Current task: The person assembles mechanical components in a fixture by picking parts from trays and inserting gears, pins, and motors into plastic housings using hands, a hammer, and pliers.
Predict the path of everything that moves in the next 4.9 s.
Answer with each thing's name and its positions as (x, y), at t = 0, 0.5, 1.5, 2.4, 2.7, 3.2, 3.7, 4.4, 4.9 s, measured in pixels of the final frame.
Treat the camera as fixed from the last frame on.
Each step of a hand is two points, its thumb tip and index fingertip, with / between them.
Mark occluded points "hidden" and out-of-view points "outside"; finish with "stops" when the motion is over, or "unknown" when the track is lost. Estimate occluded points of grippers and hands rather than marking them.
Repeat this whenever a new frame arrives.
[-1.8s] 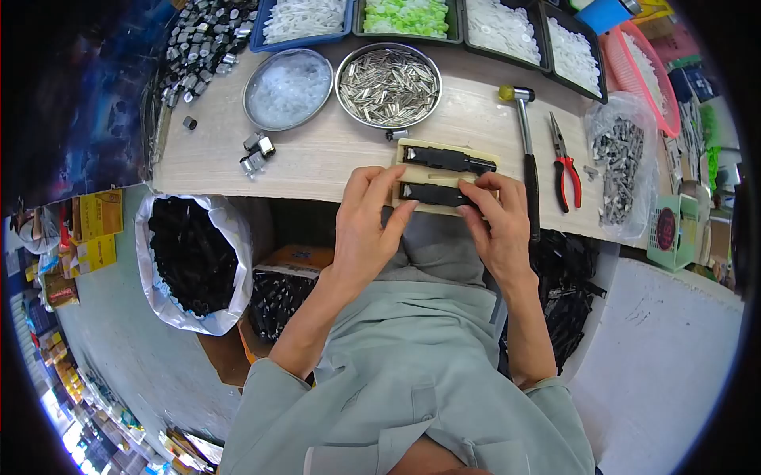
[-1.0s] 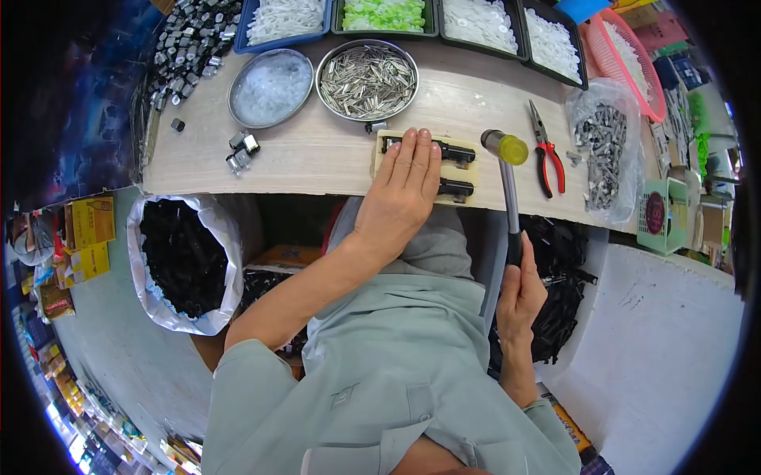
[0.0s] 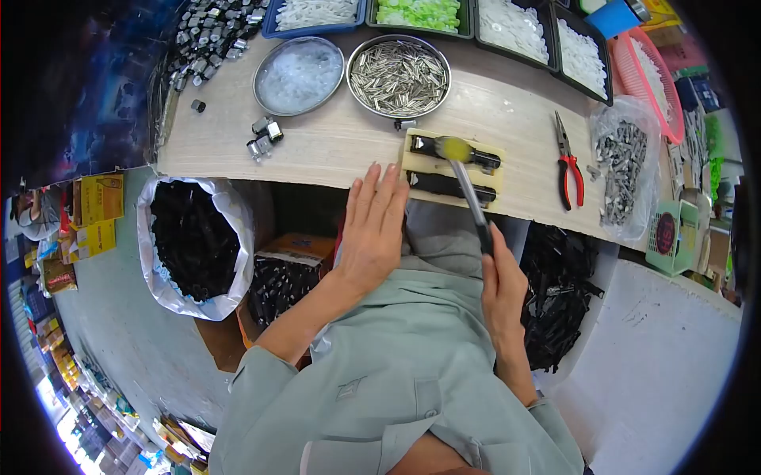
yellow-faced hammer: (472, 199) (468, 213) (532, 149) stops
red-handled pliers: (567, 159) (567, 159) (566, 185) (500, 227) (459, 275) (476, 242) (499, 240) (500, 239) (466, 265)
closed black housing assembly: (458, 152) (458, 152) (458, 152) (429, 225) (419, 248) (402, 163) (446, 177) (399, 152) hidden
closed black housing assembly: (447, 185) (447, 185) (447, 185) (447, 185) (447, 185) (447, 185) (472, 189) (489, 209) (415, 234)
left hand: (393, 216)/(399, 179) (366, 195)/(384, 182) (455, 138)/(473, 117) (473, 189)/(473, 173) (429, 261)/(412, 253) (433, 170)/(428, 151) (457, 194)/(461, 166) (482, 190)/(481, 184) (429, 264)/(427, 248)
right hand: (485, 256)/(494, 224) (481, 265)/(487, 244) (556, 201)/(564, 192) (495, 270)/(494, 241) (473, 307)/(461, 285) (479, 279)/(475, 253) (490, 281)/(487, 252) (495, 279)/(492, 248) (475, 295)/(463, 271)

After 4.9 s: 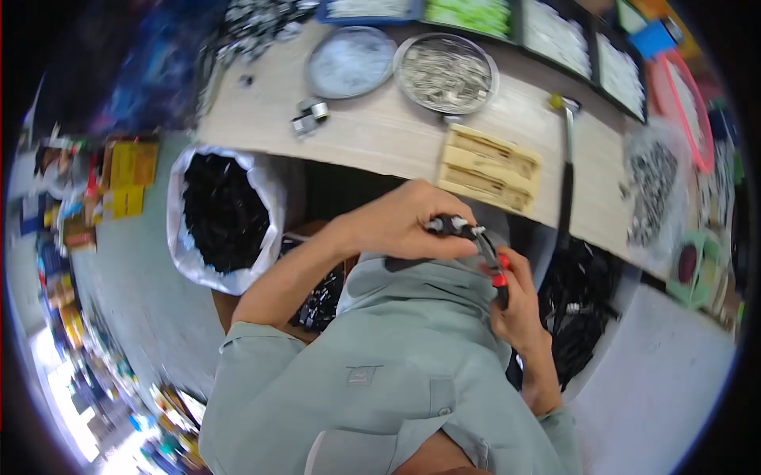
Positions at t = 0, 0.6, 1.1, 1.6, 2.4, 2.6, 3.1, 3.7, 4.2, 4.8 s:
red-handled pliers: (495, 265) (603, 161) (600, 154) stops
cream two-slot fixture: (489, 170) (489, 170) (489, 170) (473, 167) (484, 166) stops
open black housing shell: hidden hidden hidden hidden hidden hidden hidden (451, 171) (501, 145) (486, 147)
open black housing shell: hidden hidden hidden hidden hidden hidden hidden (398, 175) (469, 180) (472, 181)
left hand: (460, 254)/(460, 240) (310, 270)/(303, 256) (254, 203)/(244, 191) (215, 224)/(212, 219) (235, 225)/(224, 222) (256, 224)/(246, 217) (262, 221)/(256, 213) (438, 168)/(424, 139) (506, 222)/(525, 203) (498, 222)/(519, 199)
right hand: (499, 297)/(491, 270) (593, 168)/(607, 163) (545, 185)/(544, 168) (474, 181)/(462, 167) (394, 212)/(375, 206) (384, 223)/(360, 218) (414, 232)/(396, 224) (457, 202)/(461, 183) (524, 166)/(523, 153) (523, 163)/(518, 148)

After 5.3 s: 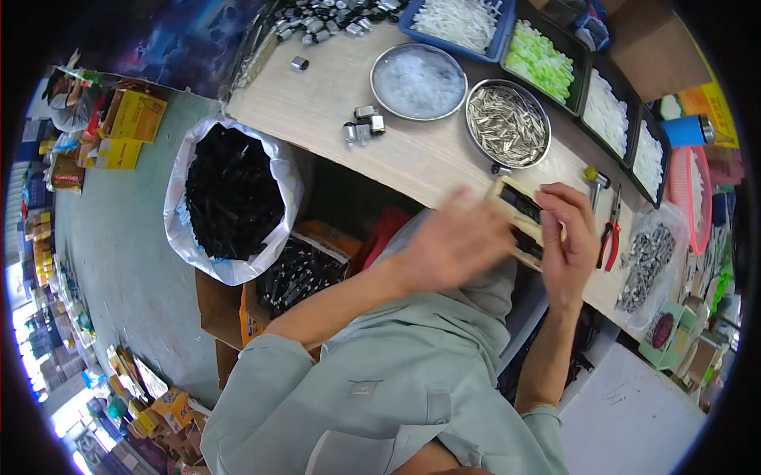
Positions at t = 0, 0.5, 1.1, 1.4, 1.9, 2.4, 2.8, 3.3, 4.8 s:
small silver motor: (350, 133) (350, 133) (350, 133) (350, 133) (357, 122) hidden hidden hidden (501, 226)
small silver motor: (363, 133) (378, 141) (396, 151) (397, 153) (390, 150) stops
small silver motor: (365, 113) (390, 129) (422, 152) stops
small silver motor: (377, 123) (395, 129) (424, 168) (421, 168) (479, 186) (512, 194) stops
left hand: (490, 257)/(501, 240) (357, 151)/(365, 129) (399, 159)/(394, 137) (395, 162)/(395, 141) (364, 126)/(363, 112) (493, 241)/(508, 229) (506, 225)/(511, 216) (511, 216)/(512, 208) (527, 124)/(514, 122)
right hand: (542, 212)/(537, 200) (382, 155)/(379, 131) (423, 180)/(435, 161) (431, 182)/(432, 166) (486, 201)/(490, 189) (520, 218)/(522, 195) (575, 125)/(575, 112) (566, 84)/(564, 79) (569, 251)/(574, 250)

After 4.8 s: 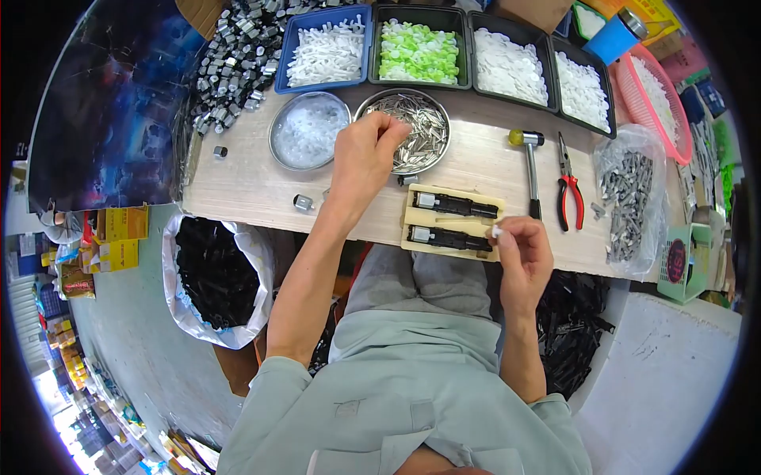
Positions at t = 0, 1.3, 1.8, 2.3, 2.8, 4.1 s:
small white gear: (496, 232) (445, 238) (431, 260) (429, 263) (437, 203) hidden
thin metal pin: hidden (442, 236) (428, 268) (432, 267) hidden hidden
left hand: (406, 126)/(397, 130) (435, 239)/(432, 244) (429, 249)/(426, 256) (430, 247)/(426, 255) (340, 254)/(339, 253) (432, 232)/(433, 216)
right hand: (497, 234)/(503, 230) (460, 235)/(453, 230) (441, 261)/(440, 255) (442, 261)/(439, 255) (455, 208)/(453, 202) (448, 213)/(451, 205)

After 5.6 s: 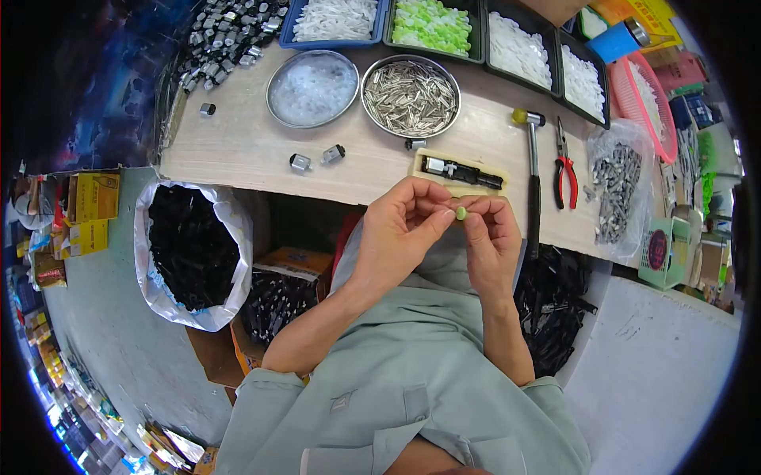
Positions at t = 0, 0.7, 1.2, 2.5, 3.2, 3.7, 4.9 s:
small green gear: (461, 214) (435, 237) (451, 206) hidden (445, 204) stops
flat white gear: hidden hidden hidden hidden (532, 66) (465, 169) (462, 172)
left hand: (448, 211)/(446, 195) (434, 221)/(433, 206) (432, 212)/(435, 203) (445, 212)/(446, 202) (430, 99)/(423, 91) (453, 176)/(458, 168) (441, 211)/(446, 193)
right hand: (469, 214)/(469, 211) (443, 250)/(447, 245) (462, 211)/(464, 201) (507, 131)/(510, 124) (517, 54)/(518, 50) (472, 173)/(470, 168) (472, 179)/(473, 170)

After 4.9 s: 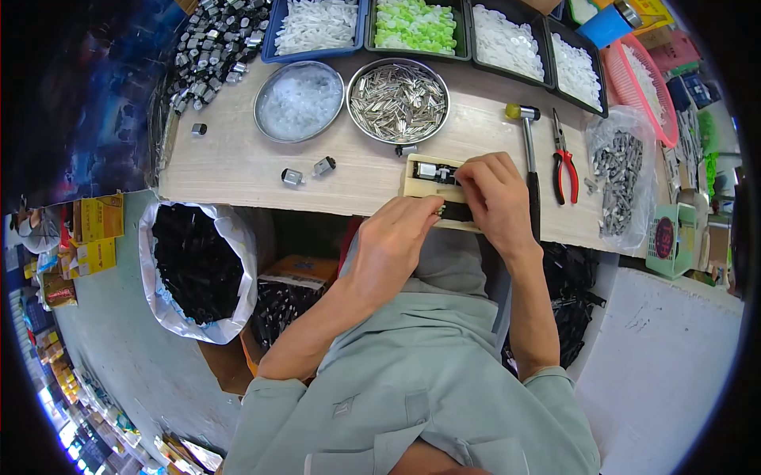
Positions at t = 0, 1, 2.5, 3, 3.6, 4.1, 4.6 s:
flat white gear: hidden (502, 145) (450, 226) (444, 257) (451, 212) stops
left hand: (434, 218)/(437, 201) (426, 190)/(434, 182) (441, 234)/(438, 219) (435, 251)/(438, 241) (426, 243)/(435, 228) (422, 261)/(445, 224) (439, 267)/(459, 240)
right hand: (465, 181)/(465, 173) (480, 143)/(477, 135) (453, 234)/(455, 225) (452, 261)/(456, 250) (456, 218)/(458, 212) (457, 224)/(457, 214) (562, 109)/(560, 100)

